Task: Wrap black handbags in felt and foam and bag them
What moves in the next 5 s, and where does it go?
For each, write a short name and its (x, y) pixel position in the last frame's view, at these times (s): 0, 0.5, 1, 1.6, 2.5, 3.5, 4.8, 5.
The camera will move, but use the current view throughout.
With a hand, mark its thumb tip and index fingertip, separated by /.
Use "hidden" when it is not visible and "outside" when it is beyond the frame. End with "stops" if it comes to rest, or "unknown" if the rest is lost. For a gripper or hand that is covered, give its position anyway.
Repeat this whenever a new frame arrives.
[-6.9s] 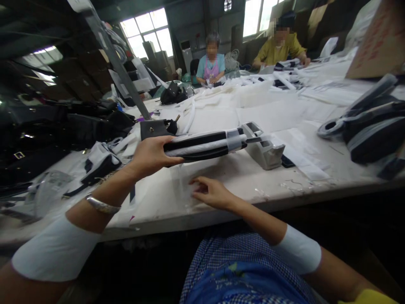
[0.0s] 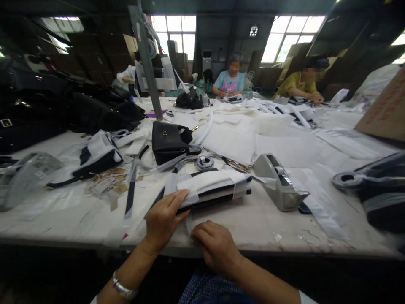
translucent white wrapping strip: (189, 221) (187, 233) (183, 232) (187, 236) (194, 241) (187, 203) (197, 246) (193, 239)
left hand: (186, 204)/(187, 191) (185, 207)/(189, 194) (189, 212)/(191, 198) (188, 213)/(191, 201) (184, 218)/(191, 207) (191, 223)/(184, 204) (180, 218)/(189, 209) (179, 216)/(188, 207)
right hand: (195, 237)/(191, 240) (196, 250)/(199, 250) (190, 246)/(184, 243) (196, 263)/(192, 257) (210, 260)/(201, 254) (189, 195)/(186, 196) (199, 242)/(192, 243) (197, 233)/(186, 231)

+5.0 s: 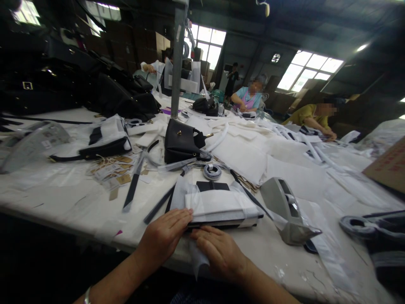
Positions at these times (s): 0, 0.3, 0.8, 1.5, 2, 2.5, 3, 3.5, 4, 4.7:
translucent white wrapping strip: (198, 255) (198, 257) (194, 227) (194, 215) (193, 213) (193, 210) (194, 208) (194, 206) stops
left hand: (183, 224)/(194, 217) (180, 225)/(193, 220) (183, 228)/(194, 219) (180, 228)/(190, 217) (191, 216)/(187, 198) (187, 209)/(189, 200) (190, 208)/(194, 200) (187, 223)/(200, 212) (196, 227)/(199, 212) (197, 226)/(199, 211)
right hand: (203, 250)/(191, 244) (201, 255)/(187, 255) (199, 217)/(193, 216) (197, 212)/(196, 215) (198, 210)/(201, 215) (200, 206)/(201, 212) (200, 203)/(201, 195) (200, 203)/(199, 198) (322, 216)/(312, 219) (340, 217)/(323, 221)

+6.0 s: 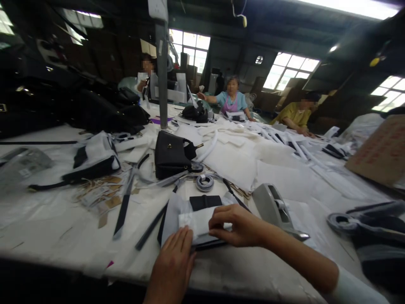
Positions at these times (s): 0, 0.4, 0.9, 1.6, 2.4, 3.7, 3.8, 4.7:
left hand: (192, 249)/(194, 231) (191, 249)/(193, 231) (188, 250)/(193, 233) (183, 250)/(192, 231) (188, 251)/(193, 232) unknown
right hand: (213, 234)/(211, 234) (188, 220)/(188, 220) (189, 223)/(188, 222) (185, 220)/(189, 208) (298, 218)/(297, 220) (308, 243)/(304, 245) (309, 245)/(307, 248) (187, 226)/(187, 223)

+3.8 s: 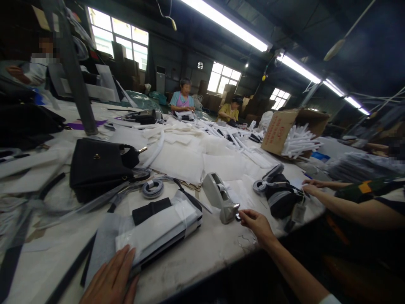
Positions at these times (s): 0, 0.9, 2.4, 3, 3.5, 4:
black handbag wrapped in white felt and foam: (152, 234) (152, 234) (152, 234) (153, 232) (154, 230) (153, 251)
translucent white wrapping strip: (125, 244) (125, 244) (125, 244) (128, 251) (116, 266) (117, 294)
left hand: (133, 278)/(134, 252) (125, 284)/(134, 250) (120, 285)/(133, 249) (82, 265)/(86, 256) (96, 266)/(84, 246) (105, 287)/(85, 277)
right hand: (239, 213)/(239, 215) (122, 249)/(124, 246) (130, 241)/(125, 224) (190, 198)/(192, 203) (197, 214)/(197, 196) (200, 230)/(199, 206)

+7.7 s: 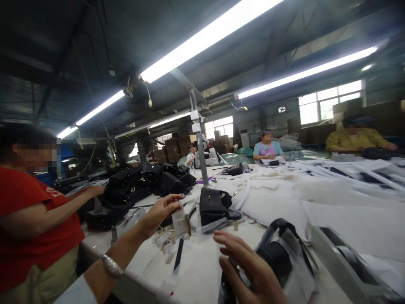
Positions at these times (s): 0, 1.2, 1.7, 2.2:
brown and white hang tags on string: (181, 223) (248, 277) (253, 284) outside
left hand: (182, 203)/(184, 199) (217, 249)/(220, 241) (213, 244)/(221, 234) (243, 283)/(242, 294)
right hand: (221, 261)/(213, 241) (273, 279)/(263, 271) (278, 285)/(269, 272) (282, 291)/(270, 281)

